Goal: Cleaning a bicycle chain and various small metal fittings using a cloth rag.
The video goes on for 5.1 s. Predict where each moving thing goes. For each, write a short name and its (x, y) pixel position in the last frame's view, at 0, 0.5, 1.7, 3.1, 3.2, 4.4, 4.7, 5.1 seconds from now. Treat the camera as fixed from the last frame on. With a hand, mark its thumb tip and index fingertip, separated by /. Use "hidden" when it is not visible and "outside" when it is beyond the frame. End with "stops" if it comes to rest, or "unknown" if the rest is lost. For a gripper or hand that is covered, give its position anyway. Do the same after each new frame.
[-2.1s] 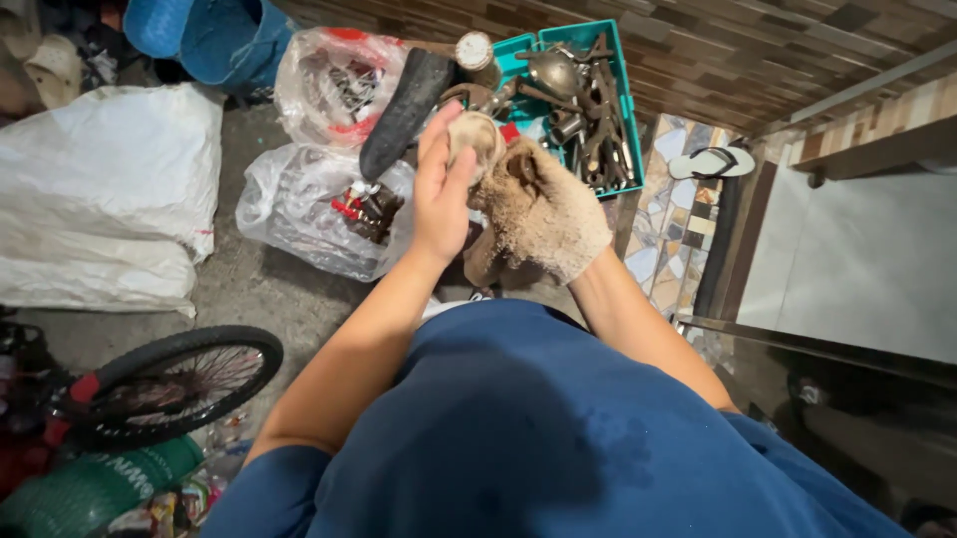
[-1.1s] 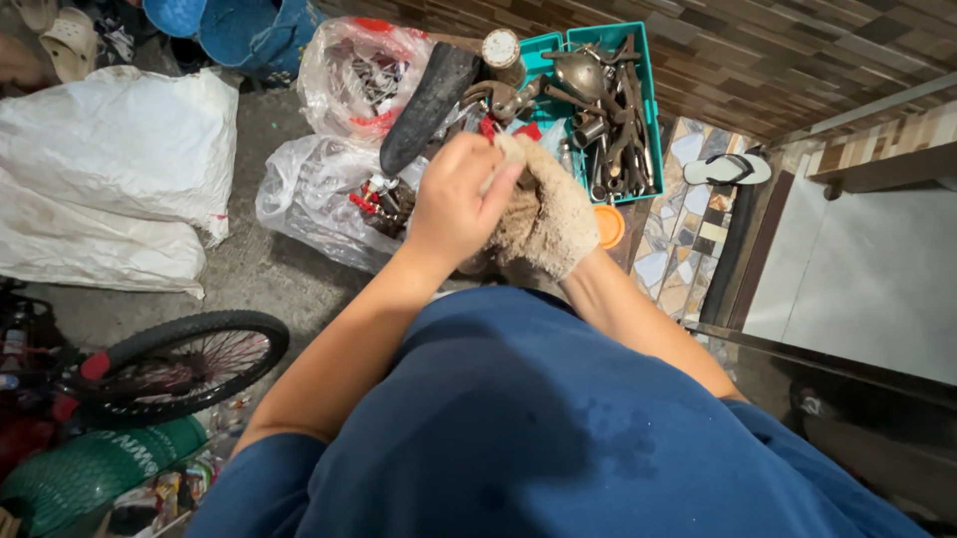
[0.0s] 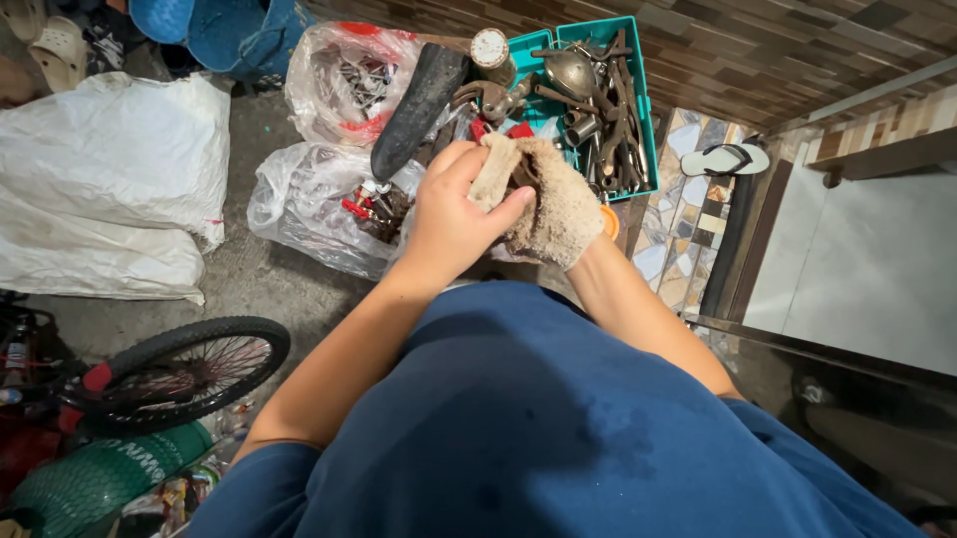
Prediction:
beige cloth rag: (544, 202) (542, 205) (537, 217) (538, 217) (543, 217) (536, 224) (541, 226) (546, 216)
small dark metal socket fitting: (523, 172) hidden (520, 183) (520, 188) (521, 189) (522, 194) stops
left hand: (526, 193)/(506, 154) (519, 187)/(494, 158) (508, 186)/(495, 178) (509, 187)/(498, 182) (519, 204)/(507, 200) (508, 183)/(498, 182) (517, 193)/(505, 192) (533, 212)/(519, 211)
right hand: (523, 142)/(494, 145) (526, 138)/(505, 133) (520, 150)/(508, 152) (518, 151)/(506, 149) (526, 149)/(513, 151) (519, 157)/(504, 163) (523, 157)/(512, 158) (514, 170)/(505, 163)

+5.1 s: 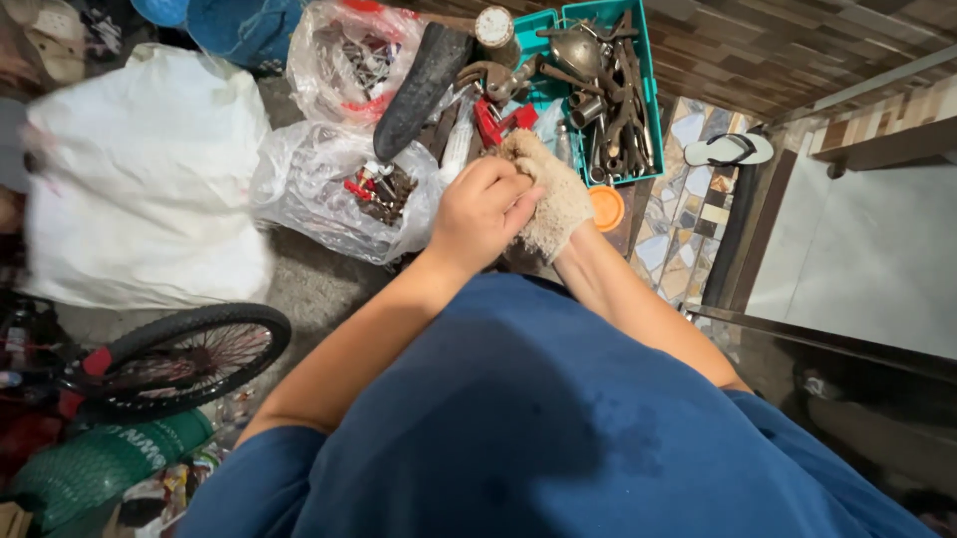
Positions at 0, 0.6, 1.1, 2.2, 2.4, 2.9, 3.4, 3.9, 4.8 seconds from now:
beige cloth rag: (550, 197) (537, 194) (528, 183) (541, 181) (549, 181) (567, 182) (504, 170) (544, 179) (546, 190)
small dark metal socket fitting: (529, 177) (525, 167) (540, 155) (543, 154) (544, 154) (486, 131) (422, 106) (508, 136) (545, 149)
left hand: (537, 192)/(524, 190) (488, 151)/(505, 154) (419, 112)/(433, 125) (454, 140)/(471, 130) (494, 161)/(506, 137) (517, 181)/(523, 149) (405, 101)/(446, 93) (485, 139)/(504, 112) (504, 149)/(513, 118)
right hand: (517, 153)/(508, 146) (534, 126)/(505, 135) (539, 124)/(510, 131) (554, 121)/(538, 129) (541, 133)/(524, 130) (557, 108)/(518, 104) (550, 116)/(514, 111) (574, 122)/(542, 115) (561, 123)/(526, 126)

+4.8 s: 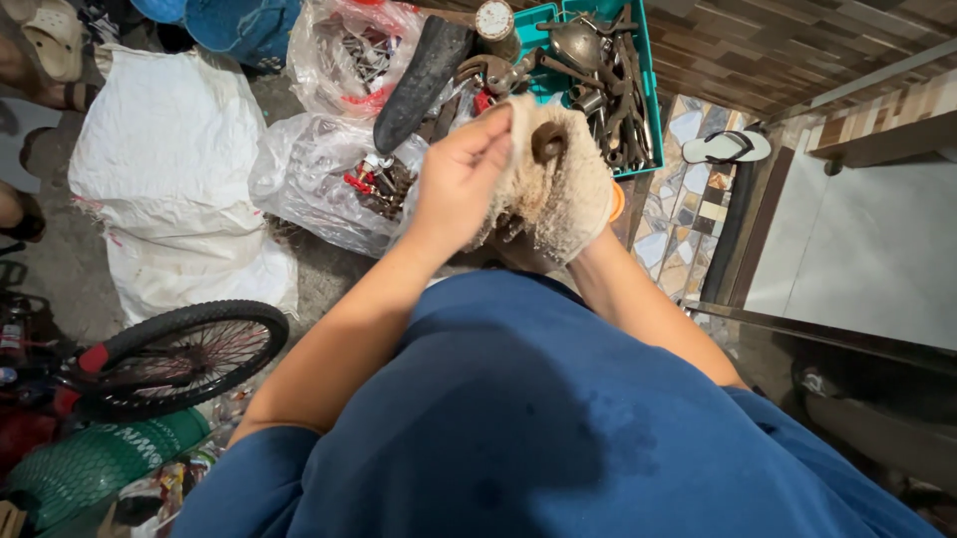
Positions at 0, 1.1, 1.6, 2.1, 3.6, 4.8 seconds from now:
beige cloth rag: (550, 182) (566, 163) (557, 160) (560, 170) stops
small dark metal socket fitting: (549, 142) (510, 140) hidden hidden hidden hidden
left hand: (509, 141)/(518, 110) (531, 158)/(532, 114) (517, 157)/(520, 120) (544, 173)/(534, 143) (554, 140)/(548, 135) (548, 175)/(541, 134)
right hand: (566, 116)/(530, 118) (567, 122)/(543, 107) (531, 177)/(534, 128) (531, 166)/(542, 123) (552, 139)/(538, 124) (538, 155)/(532, 132)

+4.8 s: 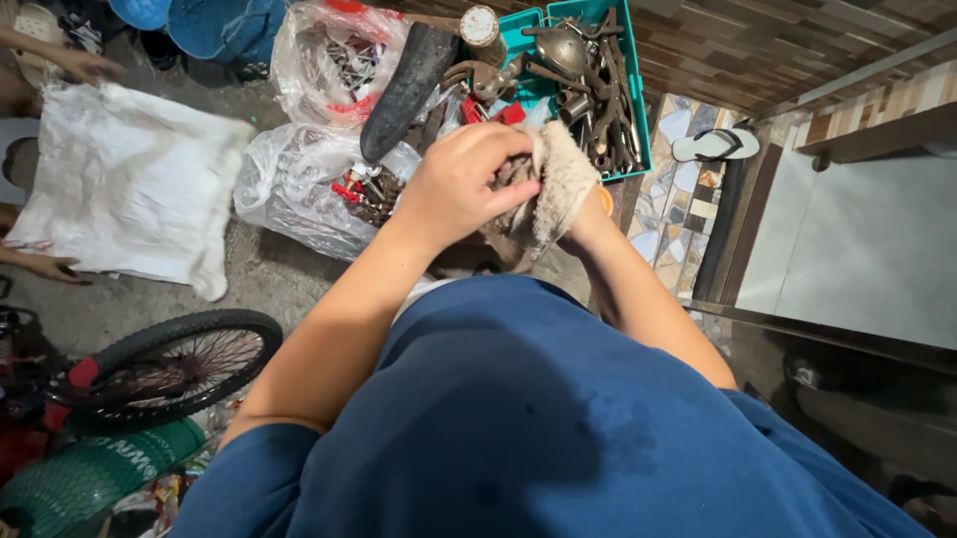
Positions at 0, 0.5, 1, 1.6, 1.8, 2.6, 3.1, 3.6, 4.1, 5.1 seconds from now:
beige cloth rag: (550, 185) (549, 177) (544, 188) (546, 184) (521, 187) (452, 229) (499, 230) (582, 219) (590, 236) (594, 237)
small dark metal socket fitting: hidden hidden (520, 150) (518, 150) (477, 137) hidden hidden hidden hidden hidden
left hand: (536, 187)/(528, 147) (517, 184)/(511, 143) (517, 172)/(515, 132) (506, 164)/(521, 131) (464, 146)/(484, 125) (391, 211)/(397, 204) (418, 217)/(450, 213) (493, 191)/(540, 202) (475, 187)/(481, 192) (536, 169)/(523, 171)
right hand: (528, 164)/(521, 140) (515, 186)/(506, 144) (527, 169)/(534, 137) (531, 159)/(513, 139) (545, 138)/(509, 137) (450, 187)/(430, 205) (517, 194)/(485, 202) (522, 244)/(509, 233) (530, 225)/(540, 210) (554, 212)/(559, 211)

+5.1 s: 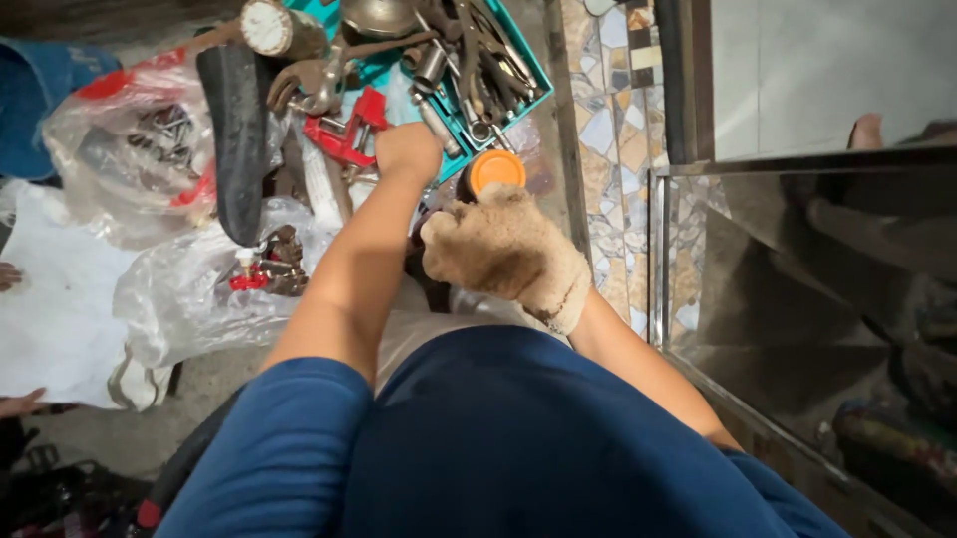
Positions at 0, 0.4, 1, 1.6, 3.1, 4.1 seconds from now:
beige cloth rag: (505, 254) (507, 255) (499, 245) (414, 202) (407, 171) (407, 193)
silver cylindrical metal tool: (437, 127) (439, 128) (446, 225) (359, 331) (306, 253) (312, 195)
left hand: (436, 139)/(424, 146) (450, 128)/(442, 141) (451, 220)/(438, 213) (349, 232)/(350, 231) (340, 173)/(380, 165) (384, 199)/(376, 209)
right hand: (448, 247)/(454, 244) (455, 252)/(457, 256) (444, 187)/(428, 194) (367, 160)/(319, 197) (345, 70)/(305, 92) (316, 205)/(321, 139)

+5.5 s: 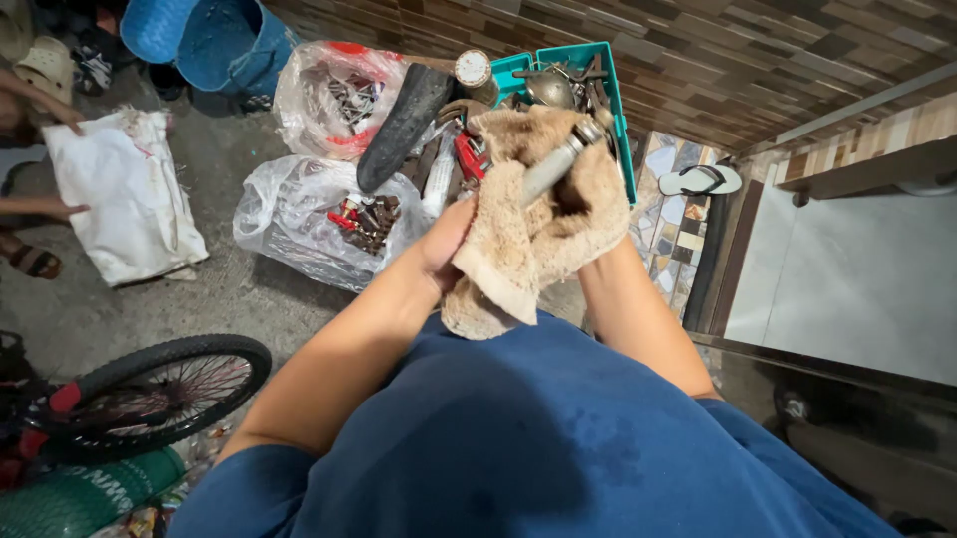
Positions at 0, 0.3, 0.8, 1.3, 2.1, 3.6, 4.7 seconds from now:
beige cloth rag: (531, 217) (556, 195) (540, 213) (550, 195) (548, 214) (549, 201) (540, 184)
silver cylindrical metal tool: (555, 161) (549, 141) (551, 154) (549, 153) (542, 186) (544, 159) (537, 155)
left hand: (494, 189)/(529, 197) (524, 193)/(517, 177) (494, 184)/(517, 201) (513, 193)/(511, 150) (497, 216)/(512, 210) (496, 200)/(515, 193) (492, 185)/(512, 189)
right hand: (601, 140)/(548, 118) (528, 154)/(542, 130) (589, 135)/(550, 133) (588, 117)/(546, 154) (619, 140)/(561, 138) (600, 118)/(539, 123) (573, 122)/(554, 115)

